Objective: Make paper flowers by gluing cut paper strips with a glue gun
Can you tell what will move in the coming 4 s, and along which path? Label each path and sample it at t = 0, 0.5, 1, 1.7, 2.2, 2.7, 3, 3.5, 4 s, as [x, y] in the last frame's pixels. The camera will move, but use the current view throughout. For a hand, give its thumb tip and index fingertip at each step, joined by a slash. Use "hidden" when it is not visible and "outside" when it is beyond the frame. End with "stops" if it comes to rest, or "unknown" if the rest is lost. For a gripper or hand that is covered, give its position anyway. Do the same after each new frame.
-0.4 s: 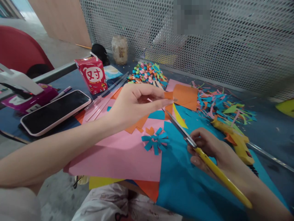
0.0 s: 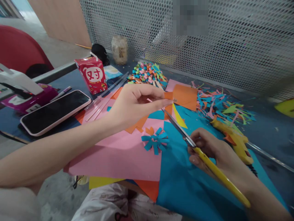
yellow-handled scissors: [197, 150] [196, 150] [197, 146] [196, 143] [198, 145] [202, 150] stops
orange paper strip: [168, 104] [168, 105] [153, 82] [157, 94] [162, 92] [165, 97] stops
left hand: [171, 102]/[169, 103] [171, 102]/[168, 103] [156, 82]/[149, 90] [160, 97]/[156, 98] [166, 95]/[156, 96] [171, 100]/[163, 98] [168, 101]/[164, 99] [168, 102]/[167, 98] [168, 102]/[166, 96]
right hand: [181, 155]/[190, 147] [181, 154]/[191, 148] [183, 150]/[191, 144] [182, 145]/[195, 140] [185, 149]/[193, 143] [186, 154]/[192, 146] stops

